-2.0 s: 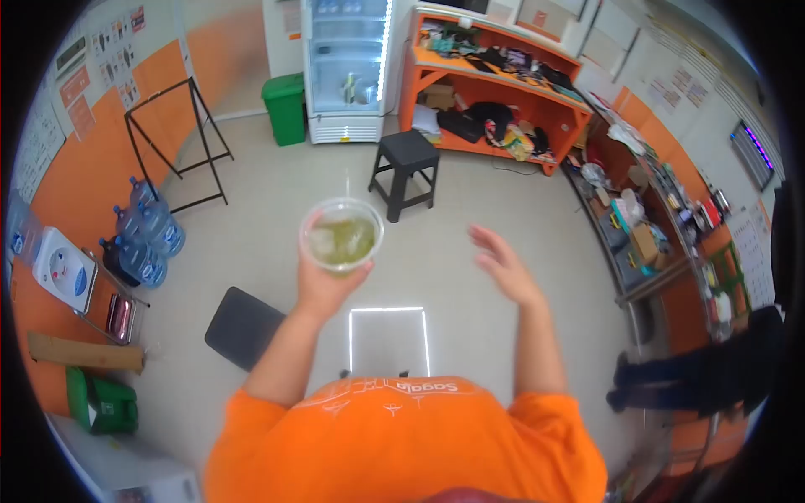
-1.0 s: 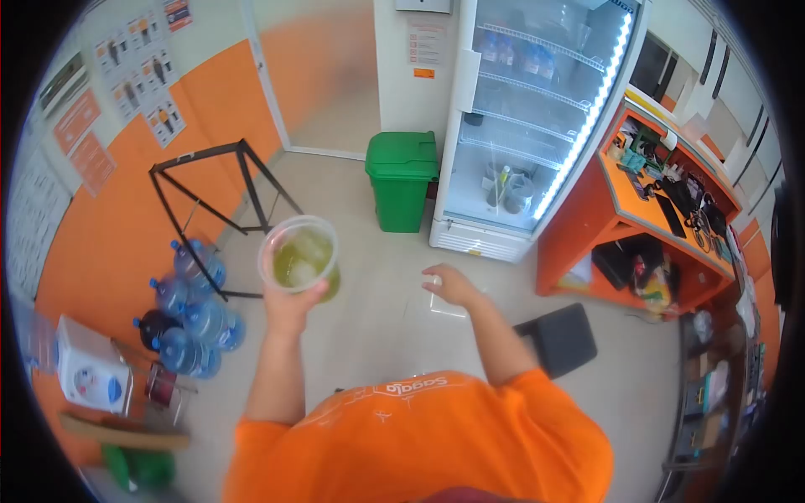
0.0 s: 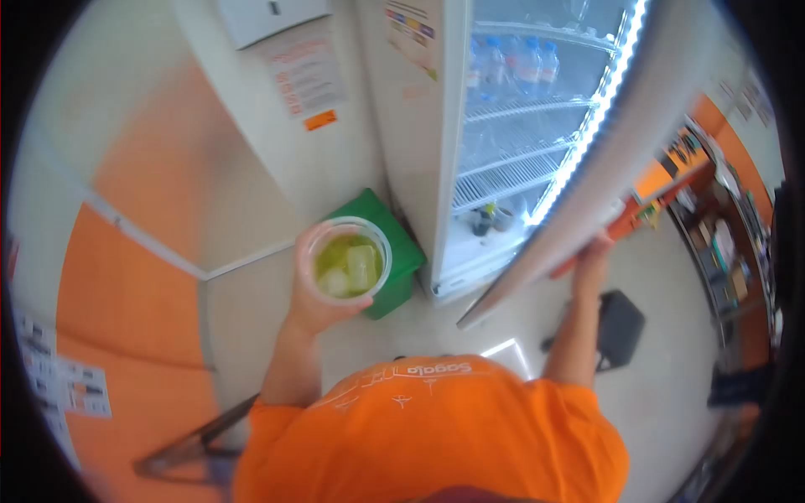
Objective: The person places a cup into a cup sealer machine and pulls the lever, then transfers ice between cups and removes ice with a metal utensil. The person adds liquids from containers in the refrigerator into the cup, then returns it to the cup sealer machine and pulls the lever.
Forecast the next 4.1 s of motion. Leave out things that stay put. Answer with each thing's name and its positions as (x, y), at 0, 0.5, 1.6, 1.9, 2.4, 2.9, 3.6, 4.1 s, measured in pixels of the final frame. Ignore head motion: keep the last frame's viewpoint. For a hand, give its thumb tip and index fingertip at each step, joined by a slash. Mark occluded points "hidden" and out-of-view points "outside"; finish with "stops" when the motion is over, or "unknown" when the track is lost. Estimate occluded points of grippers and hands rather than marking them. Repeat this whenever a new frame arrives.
clear plastic cup of green iced drink: (347, 262) (470, 244) (464, 241) (468, 241) (472, 240) stops
glass refrigerator door: (610, 170) (655, 283) stops
left hand: (372, 300)/(329, 224) (471, 269)/(471, 221) (472, 249)/(457, 233) (477, 249)/(461, 232) (483, 249)/(467, 230) stops
right hand: (601, 234)/(582, 217) (655, 293)/(681, 299) (540, 228)/(537, 234) (532, 221)/(531, 230) (522, 214)/(526, 222) stops

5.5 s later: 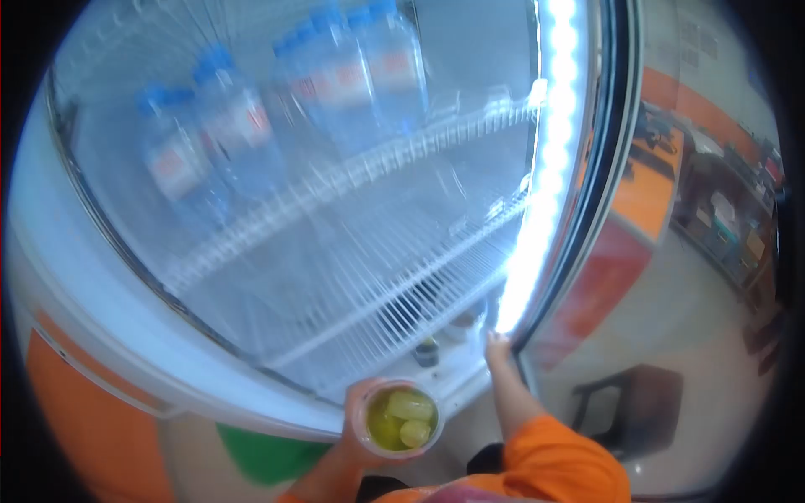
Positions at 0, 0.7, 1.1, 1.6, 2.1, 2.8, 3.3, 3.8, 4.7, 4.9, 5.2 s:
right hand: (489, 328)/(492, 326) outside unknown

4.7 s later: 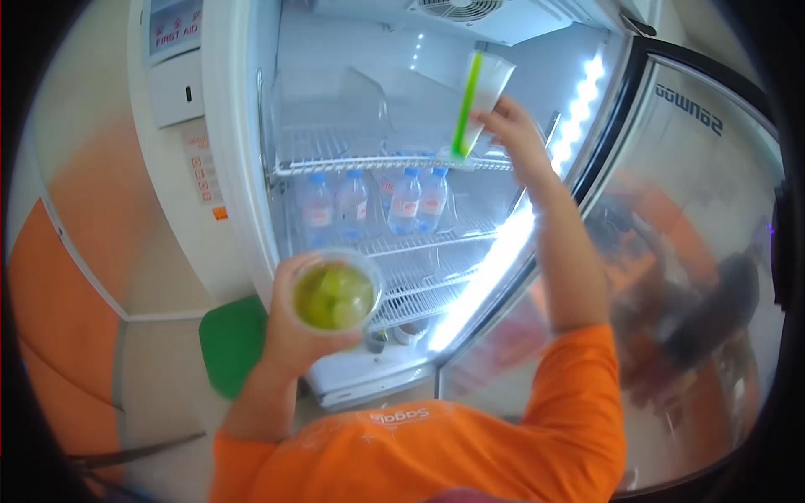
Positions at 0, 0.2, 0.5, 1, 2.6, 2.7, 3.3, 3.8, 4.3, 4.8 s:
clear plastic cup of green iced drink: (336, 293) (329, 319) (320, 351) (280, 474) hidden hidden hidden hidden (745, 369) (740, 321)
glass refrigerator door: (660, 270) (660, 270) (660, 270) (637, 398) hidden hidden hidden hidden hidden hidden
small conical measuring cup of green syrup: (478, 106) (510, 94) (513, 112) (513, 112) hidden hidden hidden hidden hidden hidden
left hand: (362, 337)/(319, 257) (363, 357)/(311, 280) (345, 389)/(301, 310) outside/(289, 424) (690, 487)/(688, 486) (663, 475)/(664, 467) unknown
right hand: (472, 116)/(473, 104) (498, 103)/(512, 96) (518, 113)/(558, 101) outside/(640, 493) unknown

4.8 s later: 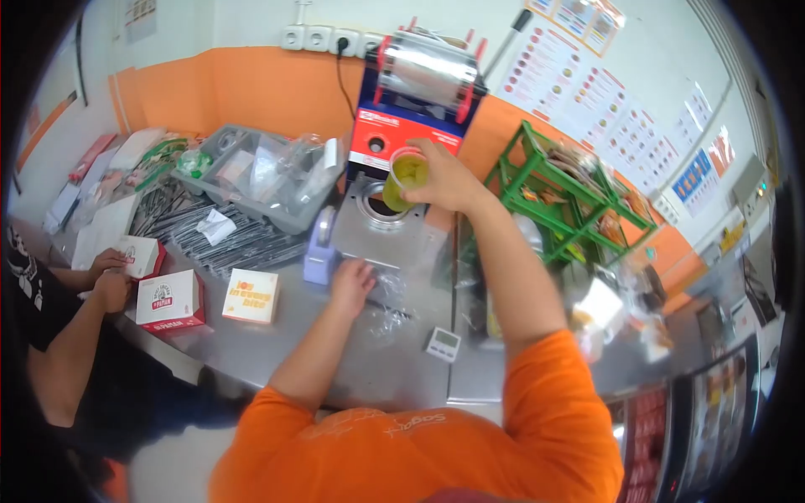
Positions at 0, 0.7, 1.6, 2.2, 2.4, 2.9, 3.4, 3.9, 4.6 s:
clear plastic cup of green iced drink: (406, 177) (378, 201) hidden hidden hidden hidden hidden hidden hidden
cup sealer's sliding metal tray: (380, 224) (375, 232) (386, 187) stops
cup sealer lever with black grip: (507, 43) (507, 43) (507, 43) (507, 43) (507, 43) (510, 74) (512, 112) (465, 178) (473, 169)
left hand: (358, 259)/(359, 258) (359, 259)/(361, 258) (376, 199)/(368, 202) (463, 372)/(463, 366) (457, 380)/(460, 375) (428, 314)/(442, 316) (429, 313)/(444, 317) (430, 321)/(443, 319) (513, 229)/(500, 224)
right hand: (410, 200)/(415, 149) (374, 213)/(392, 176) (390, 32)/(418, 18) (372, 162)/(380, 139) (478, 104)/(481, 92) (529, 19)/(513, 29) (591, 98)/(573, 100) (518, 222)/(496, 230) (501, 207)/(484, 217)

